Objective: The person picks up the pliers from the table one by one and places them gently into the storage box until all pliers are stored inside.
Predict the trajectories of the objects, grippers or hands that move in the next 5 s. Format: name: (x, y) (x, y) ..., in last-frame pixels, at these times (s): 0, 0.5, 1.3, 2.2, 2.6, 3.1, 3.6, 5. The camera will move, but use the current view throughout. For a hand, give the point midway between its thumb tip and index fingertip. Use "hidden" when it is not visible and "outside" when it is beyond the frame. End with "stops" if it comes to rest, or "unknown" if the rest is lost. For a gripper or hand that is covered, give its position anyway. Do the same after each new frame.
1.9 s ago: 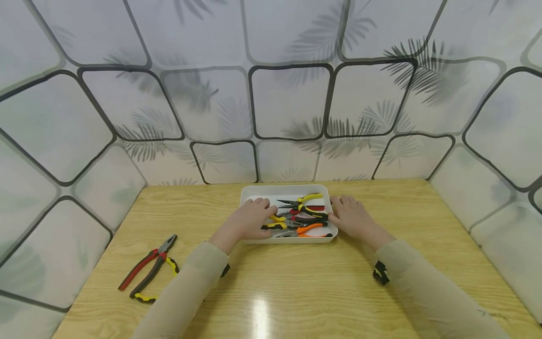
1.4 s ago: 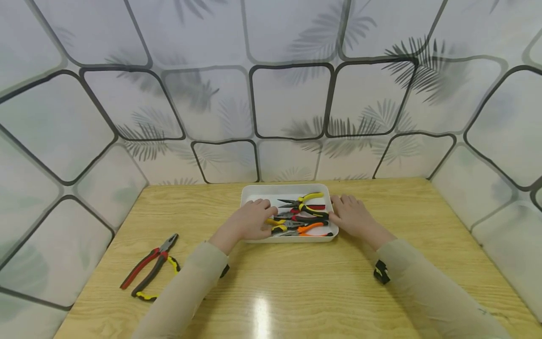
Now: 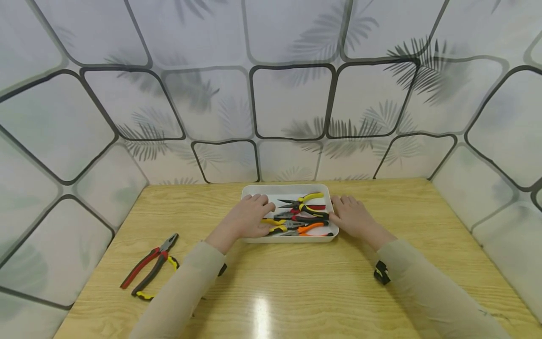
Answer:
left hand: (272, 219) (269, 220) (259, 225) (248, 223) (245, 222) (240, 224) (234, 223) (211, 223)

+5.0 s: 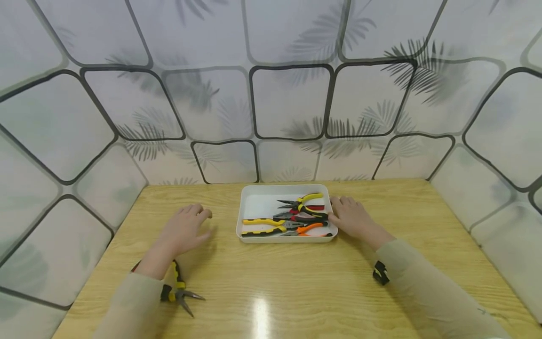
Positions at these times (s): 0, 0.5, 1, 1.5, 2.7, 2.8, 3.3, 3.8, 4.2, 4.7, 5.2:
left hand: (211, 223) (206, 225) (197, 225) (189, 228) (166, 237) (164, 238) (157, 242) (157, 248) (160, 252) (159, 258) (159, 260)

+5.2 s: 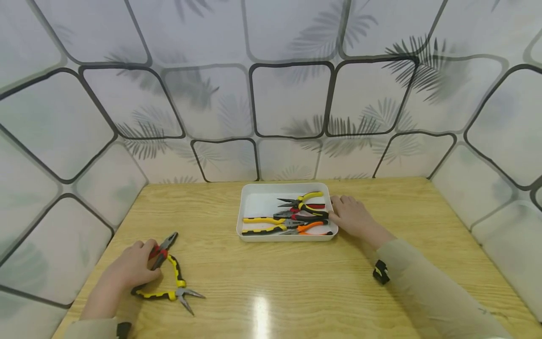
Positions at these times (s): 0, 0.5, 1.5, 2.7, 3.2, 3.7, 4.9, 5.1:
red and black combination pliers: (159, 254) (159, 254) (158, 254) (162, 249) (166, 246) (170, 244) (189, 237) (191, 237)
left hand: (159, 259) (160, 260) (159, 259) (161, 256) (165, 253) (170, 252) (188, 242) (191, 240)

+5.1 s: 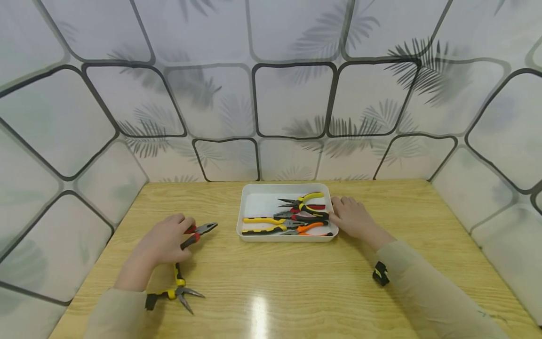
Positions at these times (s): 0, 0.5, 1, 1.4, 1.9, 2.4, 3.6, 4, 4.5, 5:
red and black combination pliers: (191, 235) (198, 232) (208, 227) (215, 224) (224, 221) (232, 221) (249, 223) (253, 224) (260, 225) (268, 225)
left hand: (191, 239) (197, 235) (207, 230) (214, 226) (223, 223) (229, 224) (245, 224) (249, 225) (256, 225) (263, 226)

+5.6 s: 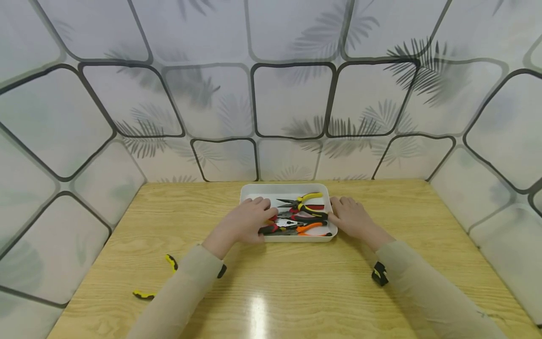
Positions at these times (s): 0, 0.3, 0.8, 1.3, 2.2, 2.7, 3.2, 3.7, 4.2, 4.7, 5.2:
left hand: (269, 226) (271, 224) (275, 222) (278, 220) (279, 220) (279, 219) (278, 220) (279, 219) (278, 218) (271, 220) (262, 220)

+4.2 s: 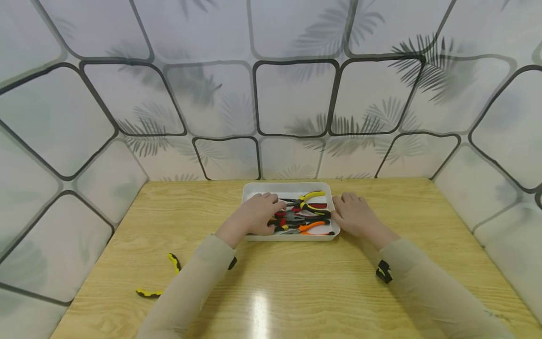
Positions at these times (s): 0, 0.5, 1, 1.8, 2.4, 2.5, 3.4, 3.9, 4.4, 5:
left hand: (280, 217) (273, 219) (265, 219) (250, 220) (243, 224) (241, 225) (232, 231) (227, 233) (222, 237) (216, 243)

